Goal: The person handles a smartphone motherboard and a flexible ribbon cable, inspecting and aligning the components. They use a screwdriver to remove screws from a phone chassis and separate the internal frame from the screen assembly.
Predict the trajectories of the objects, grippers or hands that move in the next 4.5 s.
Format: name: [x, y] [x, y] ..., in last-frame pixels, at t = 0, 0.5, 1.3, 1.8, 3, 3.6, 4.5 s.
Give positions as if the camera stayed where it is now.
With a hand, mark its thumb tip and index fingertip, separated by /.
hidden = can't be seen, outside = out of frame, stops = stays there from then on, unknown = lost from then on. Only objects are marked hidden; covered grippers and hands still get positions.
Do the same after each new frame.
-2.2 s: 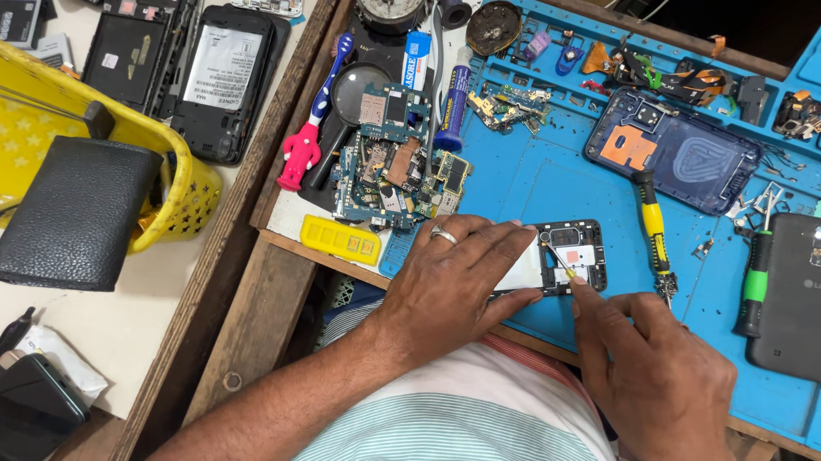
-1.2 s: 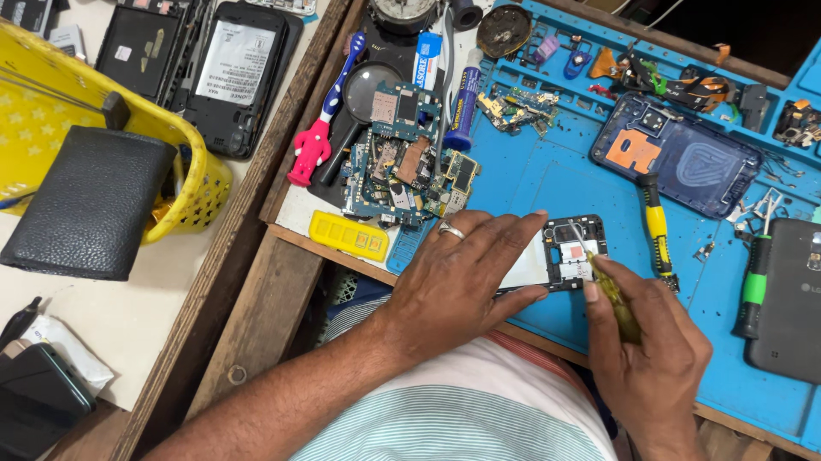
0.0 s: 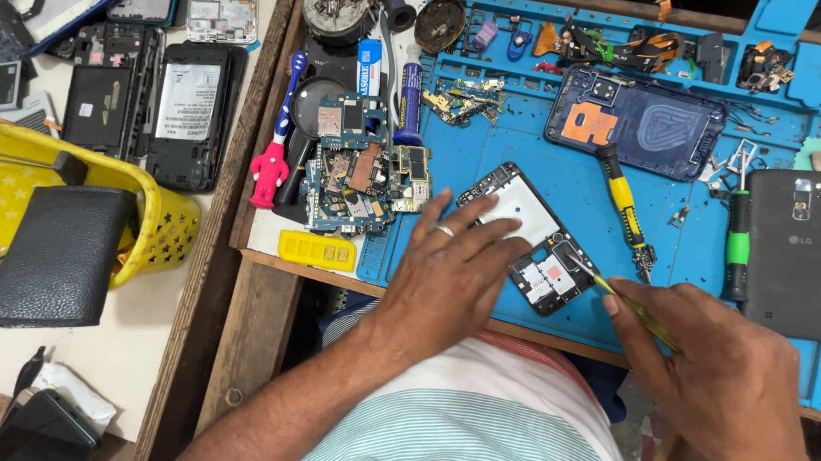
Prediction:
translucent yellow screwdriver: [623, 302] [600, 326] [608, 296] [606, 292] [569, 286] [582, 303] [582, 313]
left hand: [509, 272]/[526, 245] [525, 322]/[542, 243] [515, 323]/[534, 247] [518, 328]/[525, 249] [510, 324]/[519, 255] stops
right hand: [613, 307]/[624, 281] [605, 337]/[601, 308] [604, 308]/[611, 287] [608, 310]/[616, 287] [573, 300]/[579, 285] [575, 307]/[583, 293] [576, 309]/[588, 294]

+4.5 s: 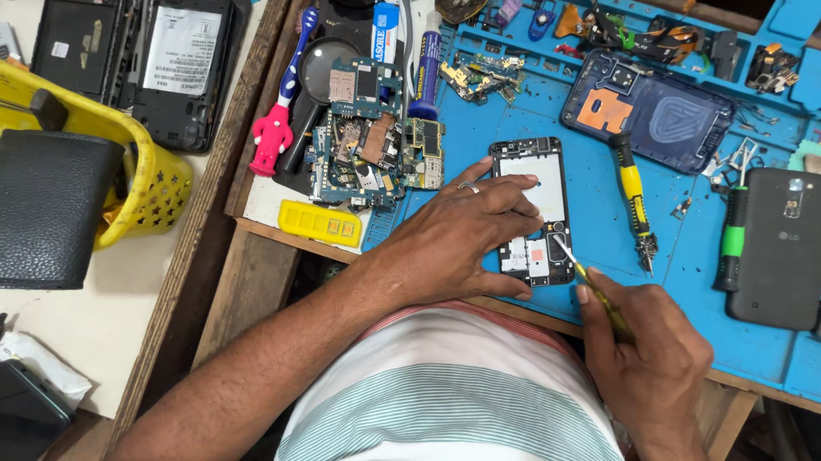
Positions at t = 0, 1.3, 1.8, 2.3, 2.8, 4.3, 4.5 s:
black phone chassis with silver plate: [532, 211] [529, 192] stops
translucent yellow screwdriver: [595, 291] [658, 277] [662, 285] [709, 293] [629, 301] hidden hidden
tiny round silver component: [561, 227] [561, 227] [493, 268] hidden hidden hidden hidden
left hand: [522, 304]/[533, 229] [524, 251]/[536, 187] [486, 287]/[488, 260] [520, 304]/[520, 293] [552, 316]/[550, 310] [501, 216]/[515, 198] [488, 221]/[513, 195]
right hand: [589, 287]/[602, 272] [645, 292]/[661, 278] [651, 297]/[668, 280] [661, 301]/[683, 291] [582, 311]/[608, 290] [775, 107]/[794, 90] [722, 201]/[735, 187]

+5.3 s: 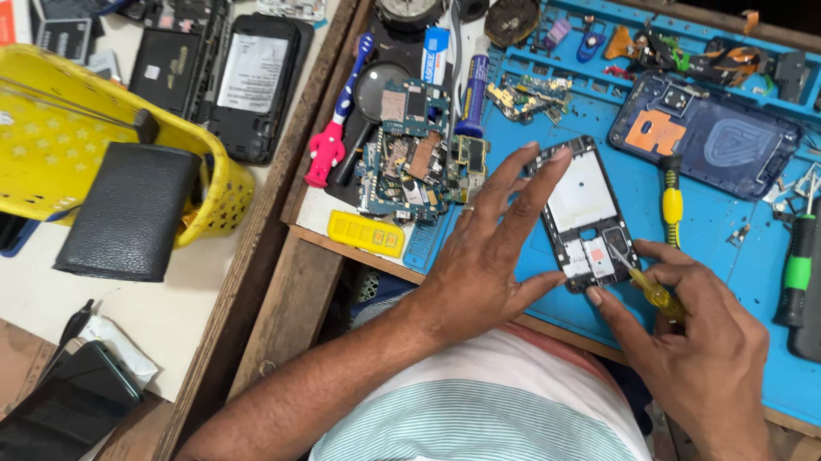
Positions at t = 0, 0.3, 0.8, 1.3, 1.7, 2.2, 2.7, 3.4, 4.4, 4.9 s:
black phone chassis with silver plate: [584, 215] [586, 215] [592, 219] [598, 248] [580, 263] [566, 267] [605, 284] [604, 292] [571, 254] [577, 255]
translucent yellow screwdriver: [652, 289] [693, 289] [715, 291] [780, 289] [749, 279] [703, 282] [761, 367] [740, 354] [718, 290] [731, 292]
left hand: [568, 287]/[561, 160] [567, 292]/[554, 158] [568, 296]/[567, 170] [572, 271]/[552, 156] [562, 241]/[550, 172] [561, 235]/[558, 174] [548, 305]/[537, 295] [531, 310]/[535, 297] [560, 229]/[560, 181] [562, 234]/[553, 164]
right hand: [602, 295]/[661, 284] [633, 295]/[675, 287] [651, 288]/[689, 282] [699, 285]/[751, 288] [677, 289]/[722, 270] [627, 300]/[672, 282] [679, 303]/[734, 338] [672, 305]/[724, 309] [676, 287]/[703, 261] [678, 284]/[706, 255]

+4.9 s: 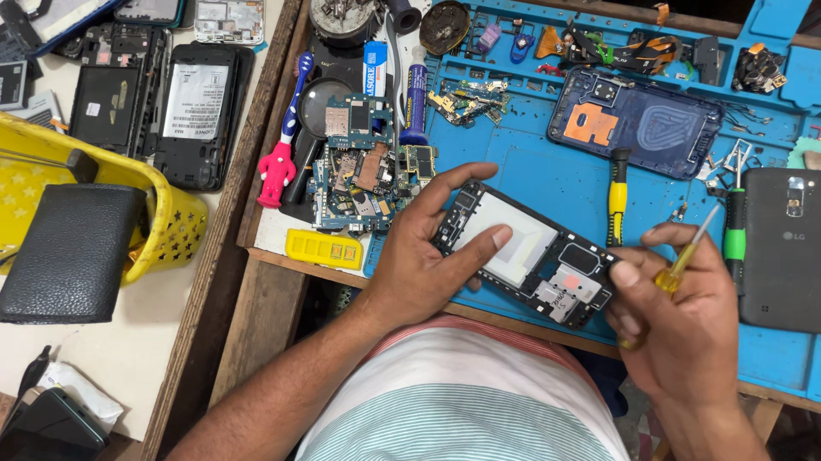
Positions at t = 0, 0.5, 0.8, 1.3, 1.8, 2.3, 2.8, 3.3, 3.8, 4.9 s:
black phone chassis with silver plate: [529, 254] [539, 264] [569, 277] [561, 244] [590, 280] [587, 284] [588, 290] [537, 297] [515, 286] [491, 279]
translucent yellow screwdriver: [671, 277] [672, 278] [711, 277] [696, 280] [721, 275] [714, 275] [712, 281] [643, 286] [604, 263] [610, 286]
left hand: [505, 235]/[494, 169] [516, 254]/[502, 202] [519, 267]/[514, 211] [524, 242]/[505, 252] [551, 330]/[494, 312] [543, 370]/[496, 314] [538, 347]/[473, 314] [533, 289]/[545, 234] [522, 274]/[530, 243] [447, 202]/[585, 221]
right hand: [623, 273]/[646, 243] [603, 277]/[640, 243] [651, 273]/[673, 230] [630, 274]/[652, 218] [655, 264]/[662, 227] [652, 260]/[659, 224] [660, 280]/[656, 249] [587, 283]/[599, 235] [600, 275]/[599, 232] [608, 303]/[613, 257]

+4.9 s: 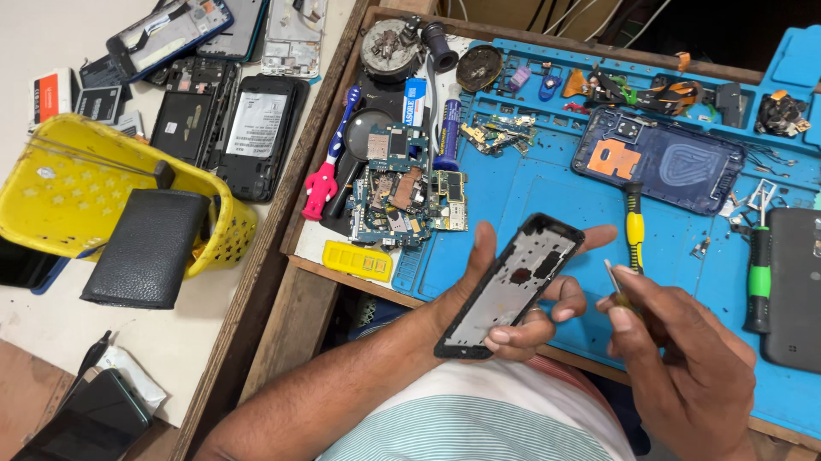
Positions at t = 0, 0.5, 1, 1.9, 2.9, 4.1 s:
black phone chassis with silver plate: [511, 287] [528, 302] [535, 328] [560, 339] [539, 312] [562, 298]
translucent yellow screwdriver: [623, 298] [617, 276] [619, 287] hidden hidden [685, 350]
left hand: [473, 215]/[599, 239] [531, 240]/[616, 259] [569, 293]/[613, 255] [591, 383]/[607, 263] [553, 299]/[581, 244] [575, 319]/[578, 270]
right hand: [621, 315]/[626, 272] [623, 305]/[624, 275] [628, 302]/[619, 286] [652, 342]/[665, 315] [646, 320]/[656, 291] [618, 296]/[647, 288]

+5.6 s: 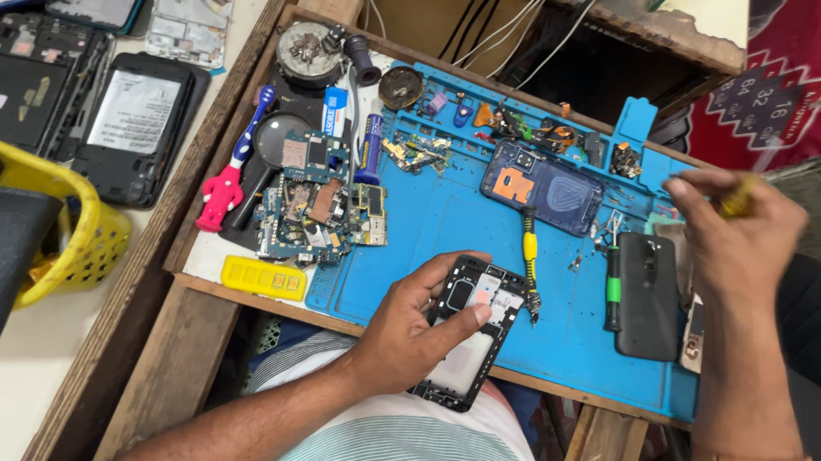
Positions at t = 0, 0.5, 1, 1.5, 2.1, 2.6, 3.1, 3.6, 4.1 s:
black phone chassis with silver plate: [470, 333] [468, 336] [470, 324] [484, 325] [506, 292] [509, 287] [519, 290] [494, 246] [430, 205]
translucent yellow screwdriver: [736, 200] [688, 163] [741, 213] [566, 285] [581, 279] [578, 279] [584, 289] [541, 283] [541, 260]
left hand: [485, 312]/[488, 267] [489, 315]/[493, 268] [484, 296]/[491, 262] [496, 327]/[502, 273] [489, 310]/[500, 269] [488, 307]/[500, 267] [500, 322]/[489, 325] [470, 285]/[468, 262] [442, 254]/[435, 219]
right hand: [673, 184]/[684, 175] [650, 165]/[650, 156] [687, 206]/[683, 195] [530, 291]/[532, 265] [567, 268]/[556, 251] [552, 282]/[552, 257] [555, 297]/[567, 276] [524, 298]/[524, 263] [546, 274]/[542, 248]

